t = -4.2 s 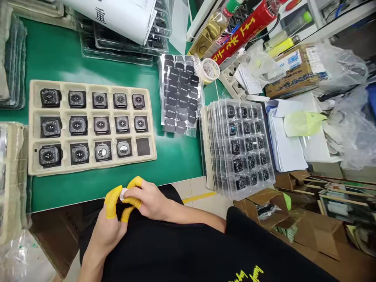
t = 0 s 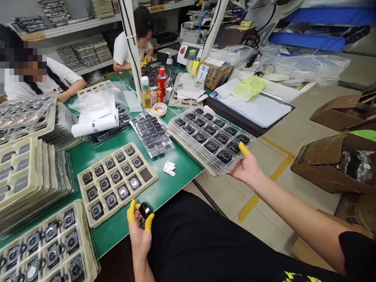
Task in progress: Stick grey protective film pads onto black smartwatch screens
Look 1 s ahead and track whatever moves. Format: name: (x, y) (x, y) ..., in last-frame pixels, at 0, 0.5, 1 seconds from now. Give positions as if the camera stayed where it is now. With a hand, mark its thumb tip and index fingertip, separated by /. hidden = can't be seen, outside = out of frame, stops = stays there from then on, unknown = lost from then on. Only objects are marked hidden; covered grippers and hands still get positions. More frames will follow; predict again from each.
left hand: (148, 212)/(134, 201) (159, 216)/(142, 202) (152, 212)/(138, 201)

